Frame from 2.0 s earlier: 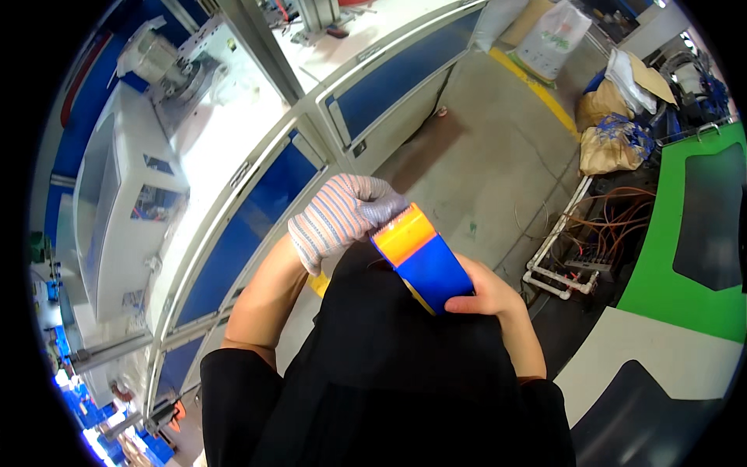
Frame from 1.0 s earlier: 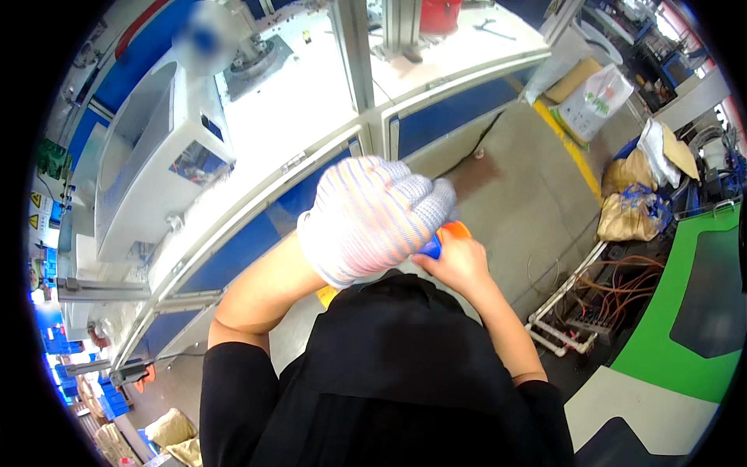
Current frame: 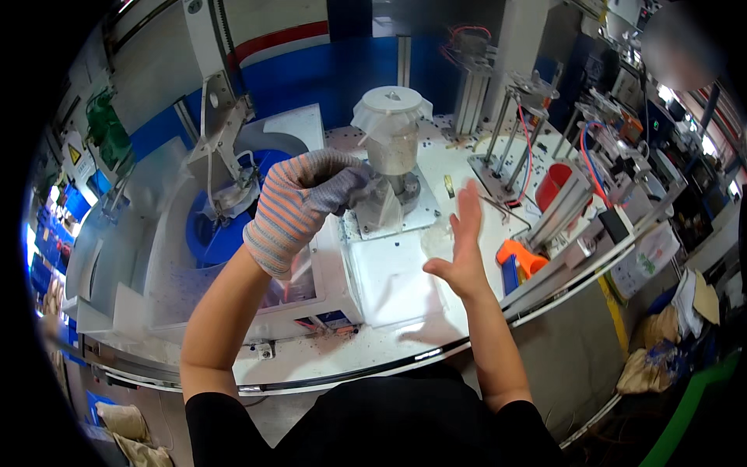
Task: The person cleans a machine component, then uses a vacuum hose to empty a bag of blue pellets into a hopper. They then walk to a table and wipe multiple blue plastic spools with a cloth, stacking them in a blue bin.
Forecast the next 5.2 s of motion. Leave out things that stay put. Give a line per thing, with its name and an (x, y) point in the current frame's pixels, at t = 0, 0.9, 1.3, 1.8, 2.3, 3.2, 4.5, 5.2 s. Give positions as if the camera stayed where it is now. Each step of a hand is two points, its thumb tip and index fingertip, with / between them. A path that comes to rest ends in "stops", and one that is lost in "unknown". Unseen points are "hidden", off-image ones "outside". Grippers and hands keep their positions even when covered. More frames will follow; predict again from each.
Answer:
orange and blue tape dispenser: (519, 264) (519, 264) (519, 264) (519, 264) (519, 264) (519, 264) (551, 273) (575, 361)
strip of clear tape: (381, 204) (398, 155) (402, 132) (395, 129) (390, 133) (386, 132) hidden hidden
left hand: (360, 174)/(365, 172) (341, 148)/(342, 144) (353, 146)/(349, 136) (355, 139)/(352, 135) (352, 137)/(349, 135) (338, 114)/(329, 111) (360, 277)/(370, 245) (507, 379)/(504, 358)
right hand: (417, 271)/(474, 184) (439, 157)/(441, 158) (444, 124)/(445, 126) (427, 108)/(427, 105) (420, 110)/(428, 107) (412, 117)/(420, 105) (531, 283)/(543, 268) (588, 353)/(575, 345)

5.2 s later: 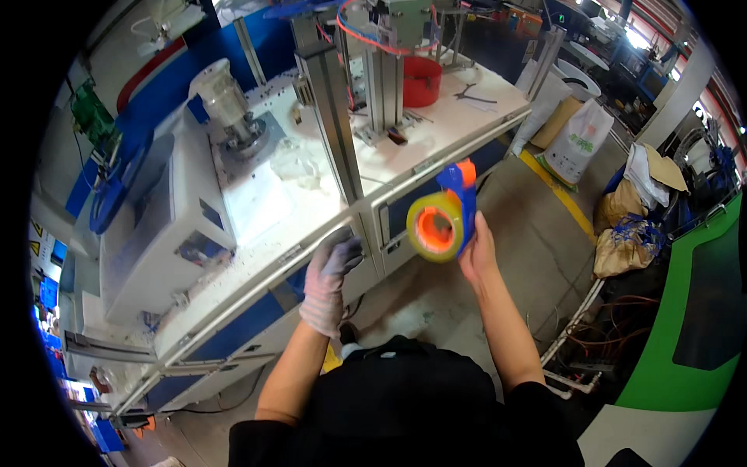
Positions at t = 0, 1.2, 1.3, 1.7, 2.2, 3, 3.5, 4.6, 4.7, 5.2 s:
orange and blue tape dispenser: (444, 217) (452, 318) (451, 302) (461, 262) (383, 146) (361, 119) stops
strip of clear tape: hidden hidden hidden hidden hidden hidden (178, 128) (211, 78) (212, 82) (206, 92)
left hand: (341, 245)/(349, 231) (302, 275)/(303, 267) (335, 278)/(338, 268) (378, 312)/(389, 294) (260, 327)/(262, 317) (212, 278)/(210, 262) (166, 110)/(171, 98) (184, 96)/(188, 90) (184, 100)/(189, 95) (187, 103)/(192, 101)
right hand: (477, 212)/(458, 209) (462, 338)/(461, 308) (458, 320)/(470, 294) (457, 280)/(471, 258) (390, 158)/(397, 127) (394, 152)/(396, 144) (229, 163)/(233, 125) (239, 52)/(238, 57) (240, 57)/(238, 61) (239, 64)/(239, 66)

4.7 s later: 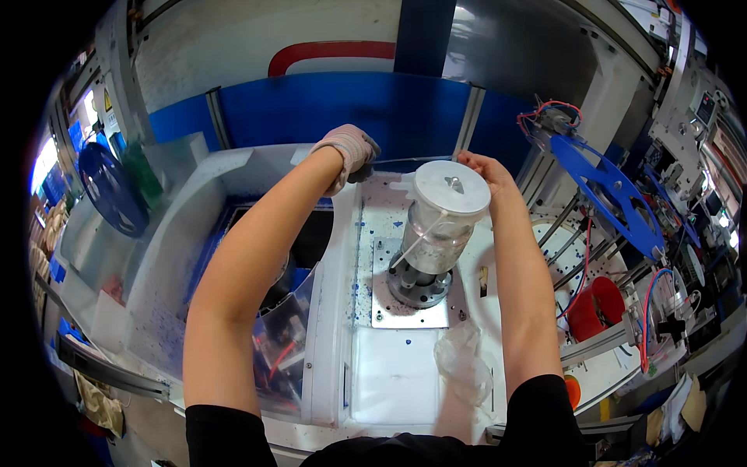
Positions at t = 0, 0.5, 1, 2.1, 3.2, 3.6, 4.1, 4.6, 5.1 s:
strip of clear tape: (417, 159) (403, 169) (407, 191) (406, 159) (405, 188) (412, 198) (408, 196) hidden hidden
left hand: (369, 158)/(378, 152) (372, 169)/(378, 168) (387, 201)/(395, 197) (365, 164)/(371, 162) (399, 204)/(401, 204) (406, 217)/(412, 199) (399, 208)/(401, 207) (398, 206)/(385, 198) (399, 203)/(388, 198)
right hand: (465, 151)/(459, 155) (462, 163)/(459, 164) (466, 172)/(464, 176) (452, 148)/(454, 146) (456, 172)/(453, 169) (464, 182)/(462, 176) (465, 194)/(464, 183) (498, 205)/(495, 198) (489, 196)/(485, 194)

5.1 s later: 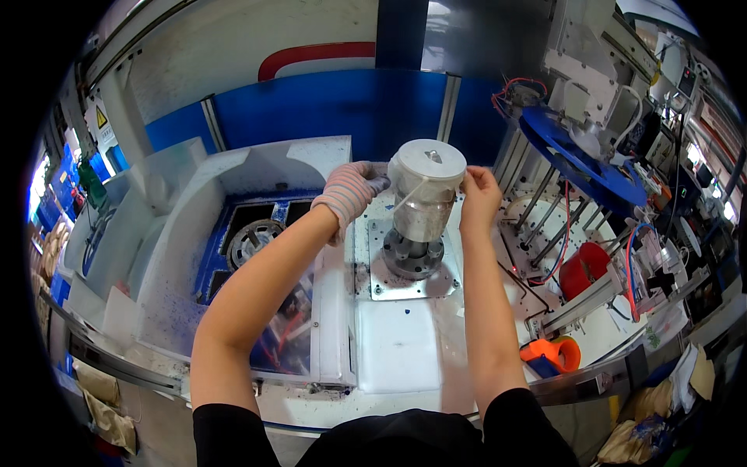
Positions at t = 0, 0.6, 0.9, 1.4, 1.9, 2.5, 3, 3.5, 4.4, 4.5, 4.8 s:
thin white plastic strip: (409, 195) (486, 92) (498, 178) (500, 289) (494, 351) (494, 351) hidden hidden hidden hidden hidden
left hand: (385, 182)/(376, 179) (389, 183)/(381, 179) (388, 182)/(378, 177) (385, 177)/(380, 171) (430, 211)/(412, 184) (453, 457)/(496, 429) outside/(535, 462) (449, 435)/(444, 431) (595, 362)/(589, 361) (596, 362)/(589, 361) (612, 356)/(608, 354)
right hand: (466, 170)/(463, 168) (467, 121)/(471, 126) (470, 184)/(480, 163) (408, 184)/(403, 166) (415, 295)/(411, 287) (430, 465)/(424, 456) outside outside/(543, 465) (640, 422)/(639, 424) (644, 416)/(643, 418) (663, 361)/(661, 361)

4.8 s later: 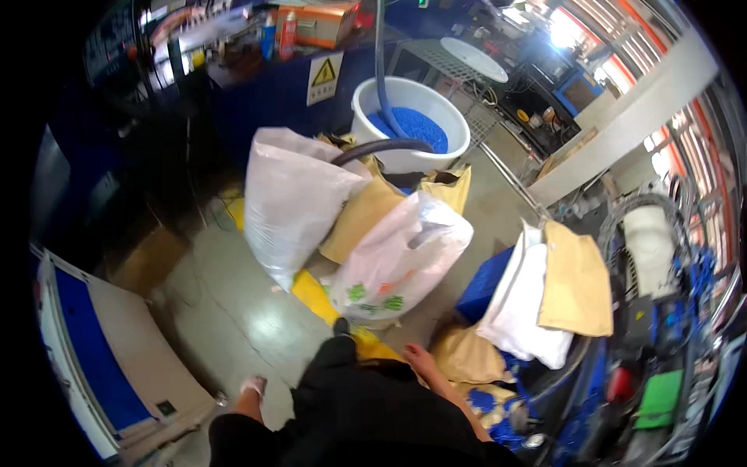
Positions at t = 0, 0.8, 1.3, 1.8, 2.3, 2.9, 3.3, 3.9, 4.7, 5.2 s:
ribbed vacuum hose with metal nozzle: (383, 145) (384, 152) (427, 121) (505, 89) (525, 64) (489, 106) (488, 120) (477, 144) (458, 171) (434, 209)
white woven sack with printed logo: (399, 259) (399, 259) (399, 259) (399, 259) (399, 259) (399, 259) (417, 254) (404, 265) stops
left hand: (265, 391)/(263, 384) (404, 398)/(395, 403) (444, 299)/(430, 306) (449, 145)/(436, 122) (503, 126)/(490, 115) (462, 178)/(448, 175) (459, 191)/(443, 188) (445, 209)/(434, 208) (442, 214)/(426, 210) (424, 241)/(409, 239)
right hand: (408, 361)/(409, 353) (371, 165)/(357, 149) (443, 130)/(430, 114) (540, 98)/(540, 72) (548, 69)/(547, 50) (523, 96)/(516, 83) (517, 104)/(512, 89) (511, 120)/(504, 111) (481, 157)/(463, 148) (454, 185)/(432, 185)

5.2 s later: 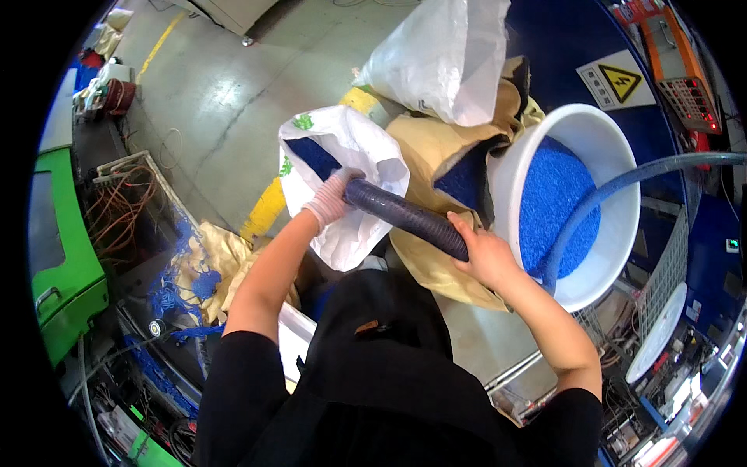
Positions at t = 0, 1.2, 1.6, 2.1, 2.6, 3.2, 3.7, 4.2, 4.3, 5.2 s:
ribbed vacuum hose with metal nozzle: (411, 218) (420, 221) (414, 235) (439, 252) stops
white woven sack with printed logo: (341, 184) (341, 184) (341, 184) (333, 164) (332, 140) stops
white woven sack: (441, 61) (441, 61) (441, 61) (441, 61) (441, 61) (441, 61) (441, 61) (441, 61) (454, 64) (405, 80)
left hand: (365, 205)/(366, 178) (365, 210)/(366, 178) (255, 286)/(237, 272) (219, 266)/(218, 261) (198, 201)/(200, 199) (178, 93)/(183, 91) (235, 16)/(240, 15) (251, 23)/(258, 23) (266, 17)/(273, 18) outside/(299, 2)
right hand: (459, 262)/(454, 214) (455, 261)/(448, 222) (422, 255)/(427, 212) (237, 199)/(223, 178) (240, 132)/(242, 115) (241, 54)/(256, 46) (308, 46)/(325, 47) (436, 13)/(448, 5) (440, 32)/(452, 31) (384, 56)/(406, 54)

